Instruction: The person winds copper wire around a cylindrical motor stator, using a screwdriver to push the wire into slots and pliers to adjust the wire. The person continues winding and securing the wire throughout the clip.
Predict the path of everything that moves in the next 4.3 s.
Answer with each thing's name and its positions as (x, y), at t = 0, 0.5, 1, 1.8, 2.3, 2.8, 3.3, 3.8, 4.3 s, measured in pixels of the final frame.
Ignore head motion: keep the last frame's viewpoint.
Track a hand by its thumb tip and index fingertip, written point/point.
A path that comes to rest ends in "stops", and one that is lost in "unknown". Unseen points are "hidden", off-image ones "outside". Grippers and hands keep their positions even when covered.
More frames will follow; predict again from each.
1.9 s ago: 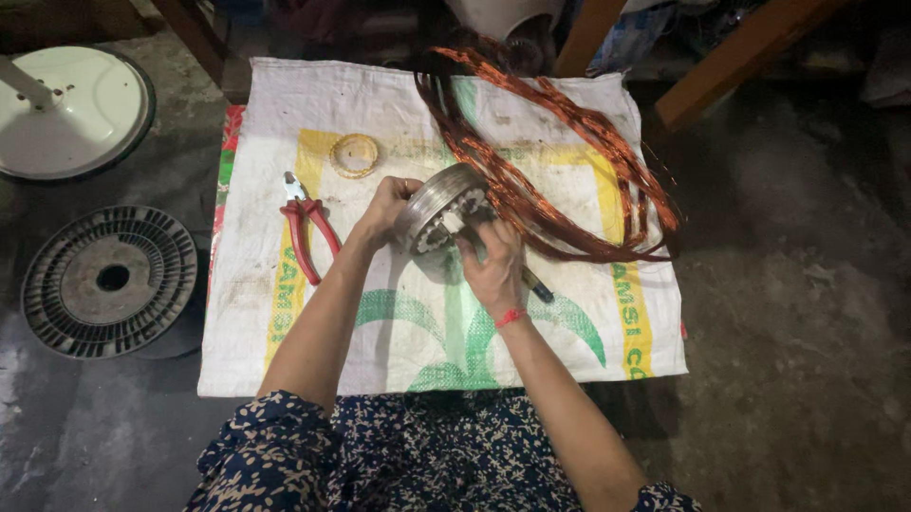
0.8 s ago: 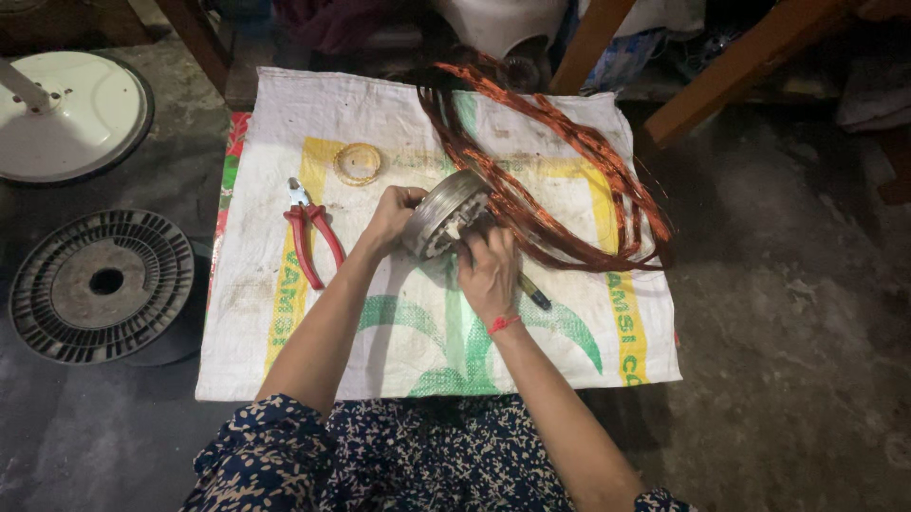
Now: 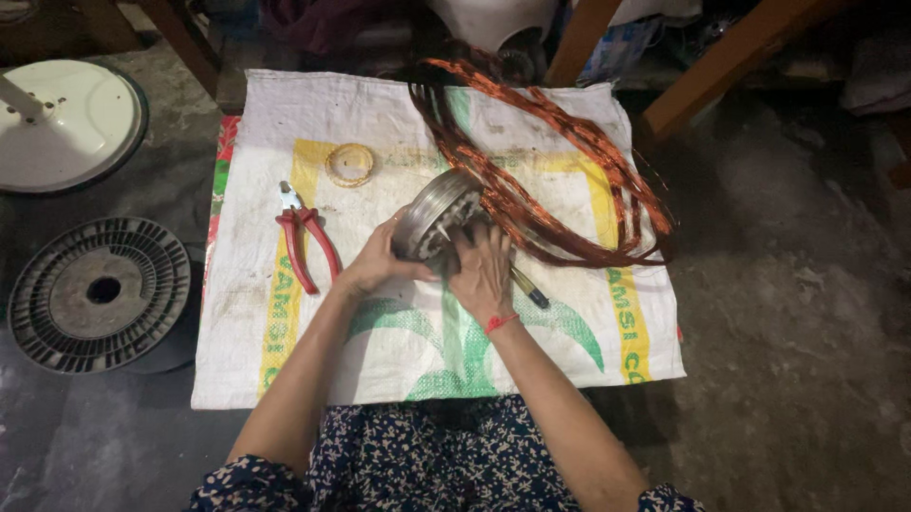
left hand: (431, 280)/(426, 212) (446, 279)/(431, 208) (438, 277)/(433, 215) (437, 278)/(431, 210) (438, 274)/(430, 208) (441, 274)/(432, 215) (441, 274)/(433, 223) stops
right hand: (450, 251)/(450, 220) (465, 240)/(472, 230) (459, 243)/(460, 233) (462, 245)/(468, 235) (464, 246)/(454, 223) (469, 243)/(465, 235) (461, 248)/(461, 235) (482, 253)/(480, 244) (473, 254)/(481, 251)

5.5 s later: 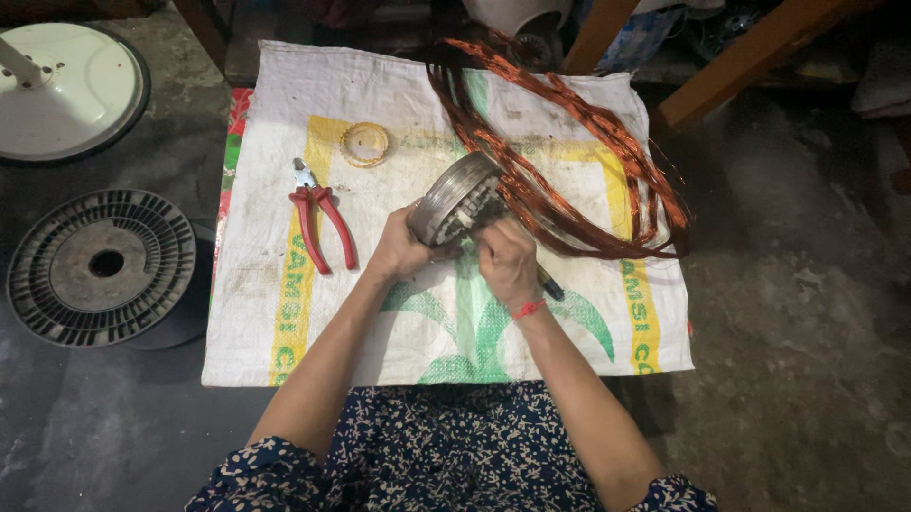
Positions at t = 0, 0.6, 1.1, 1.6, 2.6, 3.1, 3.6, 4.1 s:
right hand: (485, 239)/(482, 237) (493, 231)/(491, 225) (477, 242)/(477, 237) (477, 240)/(471, 231) (476, 239)/(482, 241) (468, 238)/(472, 238) (492, 241)/(476, 227) (473, 229)/(474, 212)

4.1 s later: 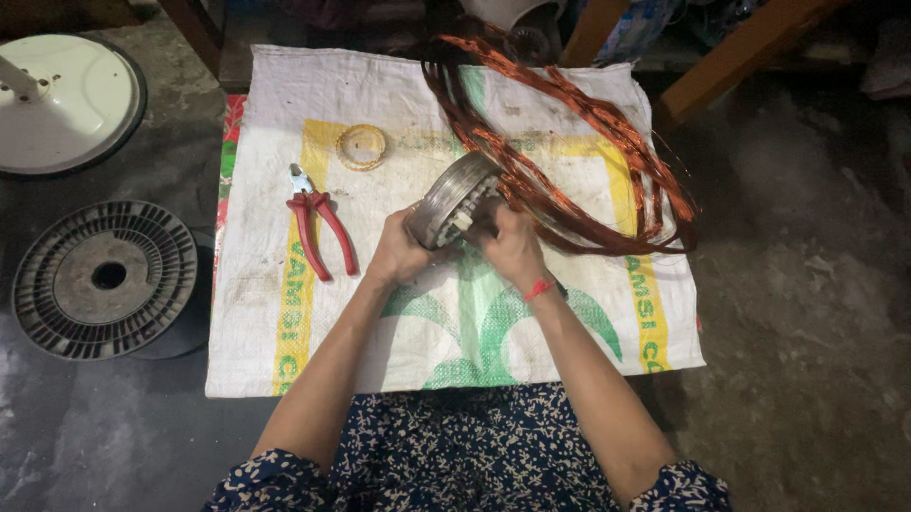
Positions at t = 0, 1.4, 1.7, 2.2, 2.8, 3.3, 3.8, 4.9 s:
screwdriver with yellowish black-tipped handle: (559, 289) (559, 289) (559, 289) (539, 274) (518, 258) (516, 272) (511, 281) (494, 267)
left hand: (458, 254)/(451, 218) (456, 247)/(427, 205) (456, 247)/(429, 215) (453, 243)/(430, 213) (456, 201)/(435, 162) (495, 170)/(455, 164) (486, 183)/(454, 188) (498, 165)/(462, 154)
right hand: (473, 229)/(474, 211) (460, 229)/(466, 207) (462, 226)/(463, 205) (461, 236)/(465, 212) (502, 257)/(515, 247) (510, 266)/(515, 257) (507, 266)/(515, 257) (493, 263)/(494, 253)

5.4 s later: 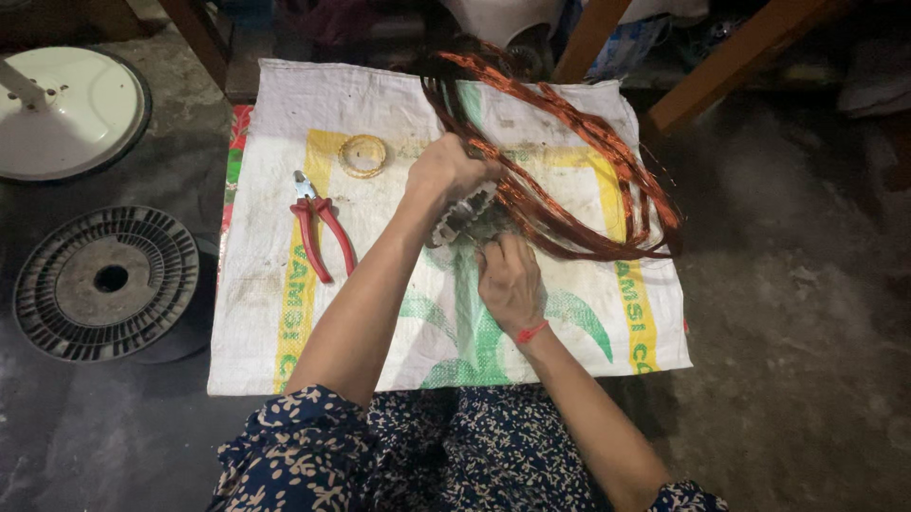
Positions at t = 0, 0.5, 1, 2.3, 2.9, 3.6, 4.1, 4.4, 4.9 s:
screwdriver with yellowish black-tipped handle: (487, 257) (489, 254) (493, 255) (494, 248) (497, 251) (508, 257) (528, 262) (505, 255) (497, 260)
left hand: (504, 173)/(462, 161) (503, 169)/(474, 156) (505, 179)/(464, 175) (501, 166)/(465, 162) (504, 172)/(461, 164) (512, 180)/(467, 163) (492, 188)/(456, 138) (502, 175)/(477, 149) (498, 169)/(463, 155)
right hand: (481, 257)/(487, 253) (484, 253)/(489, 253) (482, 247)/(489, 254) (493, 246)/(494, 242) (489, 246)/(499, 250) (506, 262)/(513, 260) (520, 261)/(528, 255) (497, 256)/(503, 254) (487, 259)/(490, 256)

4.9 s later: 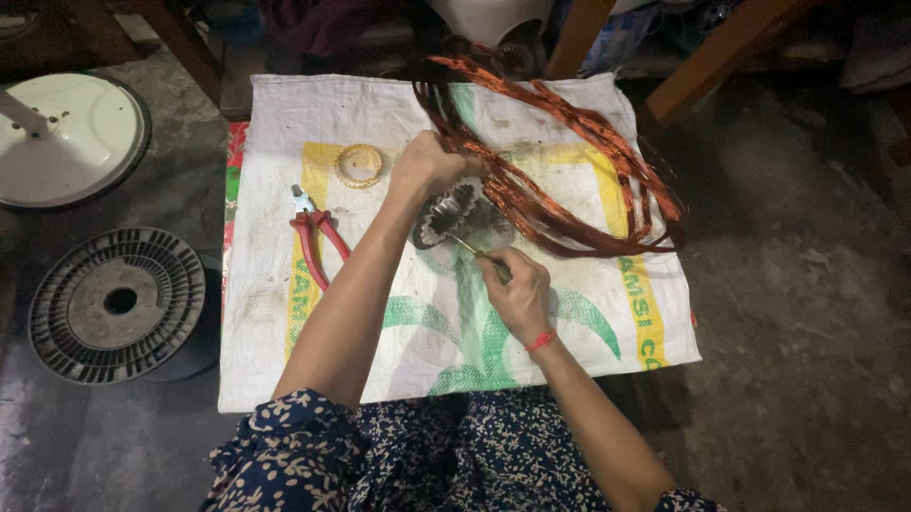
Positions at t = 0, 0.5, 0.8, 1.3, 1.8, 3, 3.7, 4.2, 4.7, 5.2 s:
cylindrical metal motor stator: (447, 209) (446, 210) (445, 213) (444, 213) (447, 201) (452, 214) (469, 186) (456, 197) (453, 203) (453, 206)
screwdriver with yellowish black-tipped handle: (491, 262) (466, 256) (469, 257) (474, 257) (499, 257) (484, 249) (516, 235) (505, 246) (494, 254) (479, 258)
left hand: (487, 170)/(453, 158) (486, 172)/(453, 156) (486, 178)/(451, 160) (482, 180)/(458, 172) (486, 162)/(472, 145) (489, 180)/(462, 173) (508, 123)/(465, 126) (491, 154)/(471, 150) (493, 151)/(471, 155) (487, 152)/(461, 159)
right hand: (482, 261)/(485, 258) (463, 255)/(473, 259) (461, 253)/(470, 252) (462, 253)/(470, 253) (485, 255)/(495, 251) (475, 246)/(483, 244) (513, 236)/(514, 231) (499, 250)/(505, 244) (488, 254)/(497, 251) (476, 260)/(486, 256)

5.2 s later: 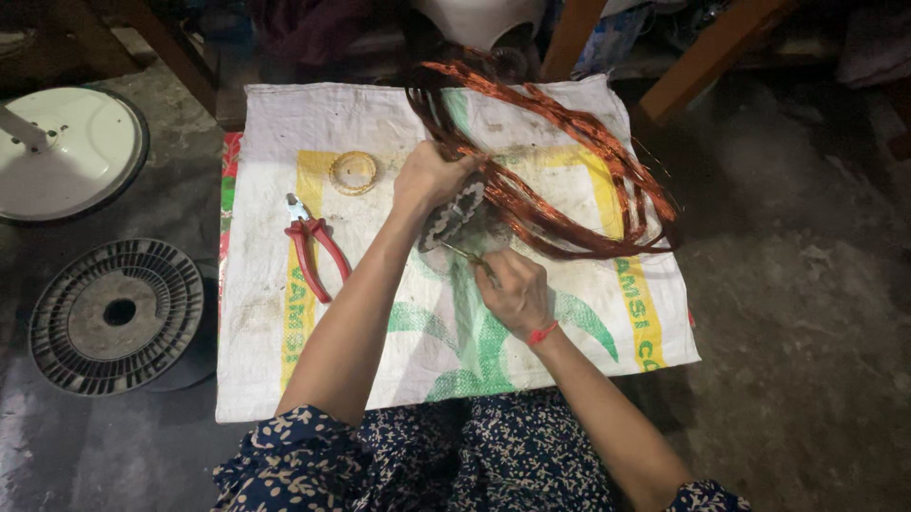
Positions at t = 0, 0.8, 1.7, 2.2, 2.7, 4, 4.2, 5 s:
screwdriver with yellowish black-tipped handle: (478, 263) (463, 260) (485, 259) (480, 259) (465, 253) (491, 253) stops
left hand: (483, 158)/(457, 165) (480, 163)/(449, 187) (468, 156)/(445, 171) (476, 154)/(454, 161) (480, 159)/(459, 165) (471, 144)/(453, 148) (472, 146)/(449, 152) (470, 147)/(448, 171)
right hand: (476, 265)/(485, 261) (455, 262)/(465, 269) (478, 260)/(487, 255) (470, 257)/(478, 251) (459, 256)/(470, 263) (482, 255)/(491, 248) stops

